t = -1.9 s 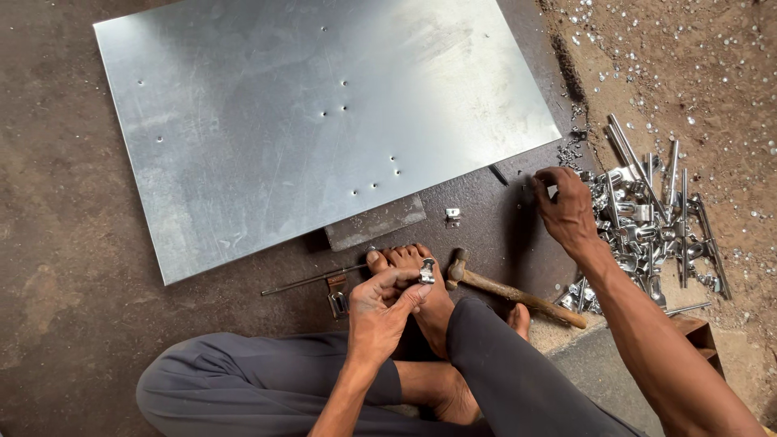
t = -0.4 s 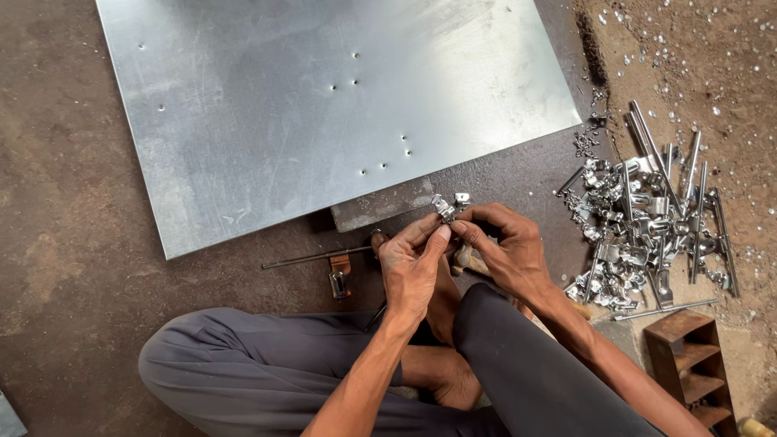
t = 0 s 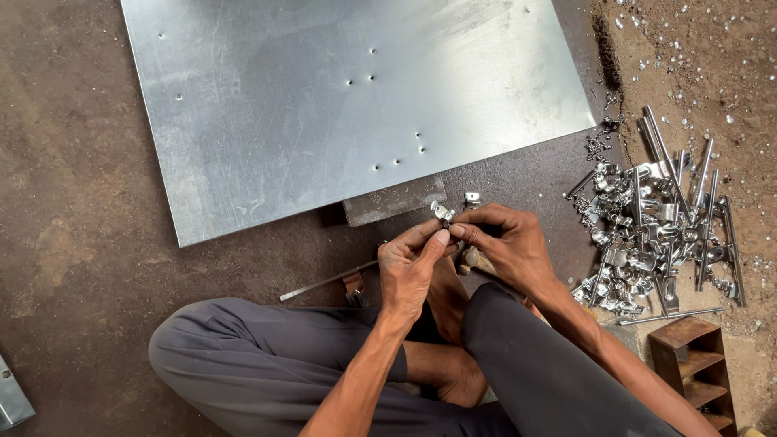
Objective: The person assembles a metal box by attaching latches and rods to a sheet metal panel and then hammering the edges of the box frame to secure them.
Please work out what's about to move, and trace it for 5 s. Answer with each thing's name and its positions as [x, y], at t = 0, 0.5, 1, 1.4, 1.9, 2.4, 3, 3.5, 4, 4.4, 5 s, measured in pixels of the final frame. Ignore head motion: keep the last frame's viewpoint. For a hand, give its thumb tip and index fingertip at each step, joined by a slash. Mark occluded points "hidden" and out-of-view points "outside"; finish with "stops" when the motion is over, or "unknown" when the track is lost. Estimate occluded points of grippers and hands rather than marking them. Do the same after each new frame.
galvanized sheet metal panel with folded edges: [352, 83] [352, 83] [352, 83] [352, 83] [352, 83] outside [341, 93] [337, 81] [309, 60] [309, 90] [322, 73]
small shiny latch bracket: [442, 212] [439, 225] [430, 218] [386, 166] [380, 144] hidden hidden hidden hidden hidden hidden
grey steel anvil block: [395, 200] [395, 200] [395, 200] [395, 200] [395, 200] [395, 200] [403, 203] [410, 206] [406, 194] [402, 184] [396, 166]
left hand: [444, 236]/[445, 219] [434, 241]/[433, 225] [421, 234]/[425, 217] [372, 158]/[366, 156] [368, 210]/[364, 210] [482, 170]/[483, 155] [323, 224]/[344, 208] [364, 161]/[376, 157] [329, 132]/[336, 134] [370, 193]/[377, 186] [374, 180]/[368, 170]
right hand: [459, 232]/[457, 222] [455, 220]/[462, 192] [438, 214]/[443, 184] [403, 160]/[406, 151] [391, 179]/[373, 142] outside [447, 173]/[413, 178] [418, 205]/[416, 188] [363, 158]/[406, 169] [470, 152]/[477, 154] [527, 285]/[533, 272]

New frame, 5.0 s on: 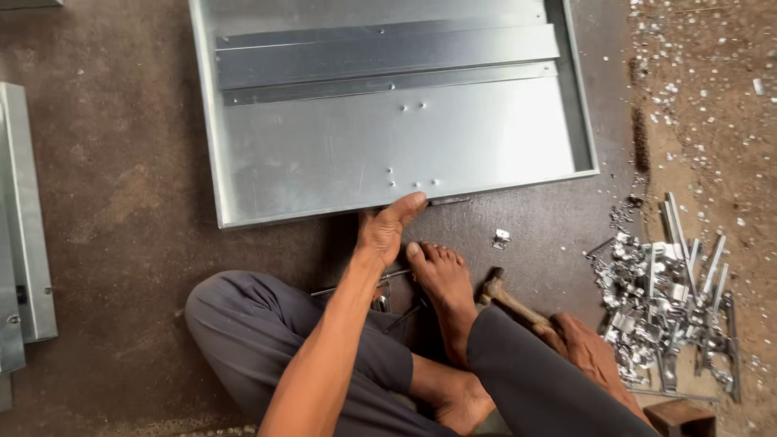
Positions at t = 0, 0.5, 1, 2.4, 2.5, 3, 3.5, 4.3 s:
galvanized sheet metal panel with folded edges: [395, 95] [401, 92] [406, 101] [439, 60] [444, 78] [445, 74] [458, 85] [500, 72]
wooden-handled hammer: [524, 313] [493, 214] [504, 214] [541, 163] [509, 203] [523, 194] [545, 215] [655, 242]
left hand: [419, 201]/[415, 190] [419, 202]/[403, 181] [418, 204]/[406, 183] [431, 187]/[415, 171] [426, 190]/[410, 170] [422, 197]/[403, 177] [425, 189]/[410, 170] [514, 237]/[520, 223]
right hand: [542, 333]/[550, 322] [509, 272]/[505, 276] [517, 262]/[514, 279] [532, 229]/[529, 238] [515, 264]/[507, 266] [523, 258]/[520, 275] [521, 259]/[517, 273] [604, 274]/[607, 267]

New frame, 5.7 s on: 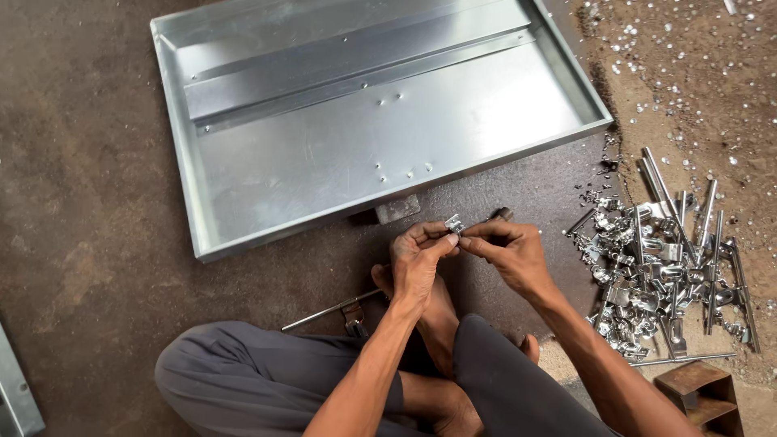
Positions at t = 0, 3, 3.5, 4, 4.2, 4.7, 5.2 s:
galvanized sheet metal panel with folded edges: [370, 100] outside outside outside [415, 24] [413, 115] [401, 123]
small shiny latch bracket: hidden outside outside outside [464, 48] hidden hidden
small shiny latch bracket: [454, 226] outside outside outside hidden hidden hidden
left hand: [453, 237]/[450, 226] outside outside outside [384, 56]/outside [438, 276]/[452, 261] [392, 219]/[391, 219]
right hand: [468, 243]/[467, 235] outside outside outside [424, 87]/[438, 76] [454, 192]/[459, 198] [445, 206]/[451, 209]

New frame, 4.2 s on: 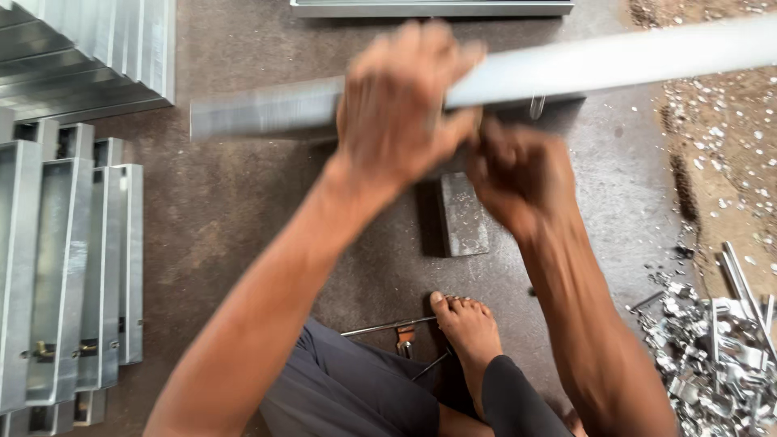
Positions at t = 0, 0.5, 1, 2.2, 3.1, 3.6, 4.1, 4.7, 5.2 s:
galvanized sheet metal panel with folded edges: [498, 85] [490, 158] [481, 164] [474, 163] [478, 159] [494, 158] [490, 170] [502, 163] [502, 115]
wooden-handled hammer: hidden [577, 283] [577, 283] hidden [566, 307] [542, 248] [537, 259] [593, 314] hidden
grey steel anvil block: [464, 215] hidden hidden hidden hidden hidden hidden hidden [471, 238]
left hand: [471, 105]/[467, 58] [480, 296]/[495, 284] [453, 244]/[453, 245] [480, 266]/[478, 254] [469, 267]/[464, 250] [464, 267]/[460, 254] [465, 260]/[460, 249] [476, 248]/[481, 246] [462, 168]/[463, 172]
right hand: [498, 133]/[512, 126] [515, 231]/[518, 237] [505, 244]/[511, 249] [554, 262]/[591, 257] [610, 390]/[607, 375] [568, 309]/[567, 327] [570, 325]/[573, 339] [623, 359]/[643, 352] [457, 258]/[475, 231]

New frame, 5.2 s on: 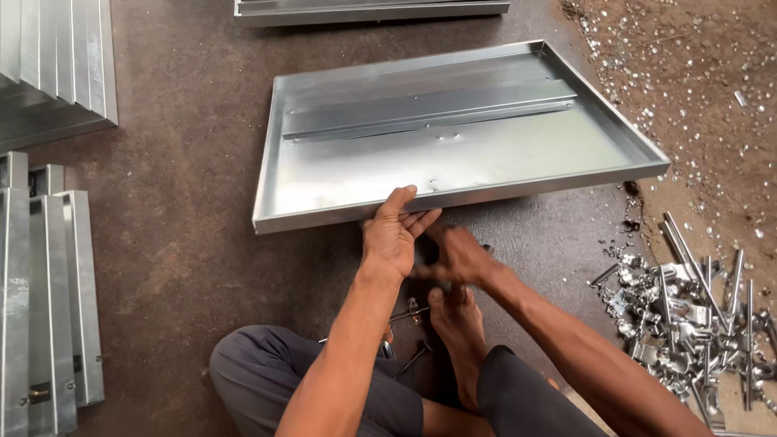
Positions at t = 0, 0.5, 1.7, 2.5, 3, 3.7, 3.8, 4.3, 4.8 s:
galvanized sheet metal panel with folded edges: [439, 134] [441, 173] [425, 153] [432, 149] [433, 167] [361, 193] [409, 172] [445, 138] [448, 185]
wooden-handled hammer: hidden hidden [495, 259] [512, 276] [544, 295] [569, 318] stops
small shiny latch bracket: hidden hidden hidden hidden hidden [278, 98] [296, 134] [325, 147] [367, 210]
small shiny latch bracket: hidden hidden hidden hidden hidden [271, 68] [286, 112] [314, 128] [354, 190]
grey steel anvil block: [427, 251] [431, 275] [431, 275] [431, 275] [431, 275] hidden hidden hidden hidden
steel latch rod with hasp: [398, 317] [398, 317] [398, 317] [398, 317] [398, 317] [398, 317] [398, 317] [398, 317] [300, 285]
left hand: [410, 190]/[410, 192] [414, 287]/[434, 293] [335, 237]/[315, 241] [341, 244]/[318, 243] [365, 284]/[373, 223] [212, 184]/[233, 194] [254, 208]/[283, 221] [372, 321]/[379, 308] [323, 278]/[323, 269]
right hand: [416, 273]/[430, 243] [486, 267]/[473, 251] [523, 300]/[524, 318] [540, 333]/[542, 347] [571, 340]/[586, 339] [471, 352]/[464, 316] [508, 341]/[484, 287] [508, 264]/[496, 260] [618, 248]/[620, 249]

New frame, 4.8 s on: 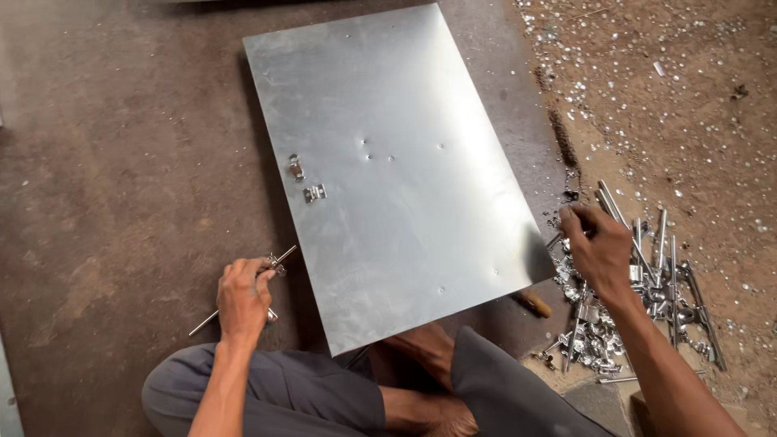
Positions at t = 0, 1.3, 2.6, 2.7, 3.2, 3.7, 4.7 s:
steel latch rod with hasp: [249, 286] [338, 140] [307, 146] stops
left hand: [274, 273]/[273, 264] [379, 135]/[378, 137] [354, 144]/[354, 133] [354, 143]/[355, 136] [358, 145]/[357, 138] [360, 144]/[354, 134] [362, 143]/[350, 142]
right hand: [567, 217]/[567, 215] [489, 144]/[483, 141] [364, 121]/[374, 104] [371, 132]/[385, 114] [366, 144]/[390, 121] [367, 143]/[383, 126] [360, 125]/[361, 123]

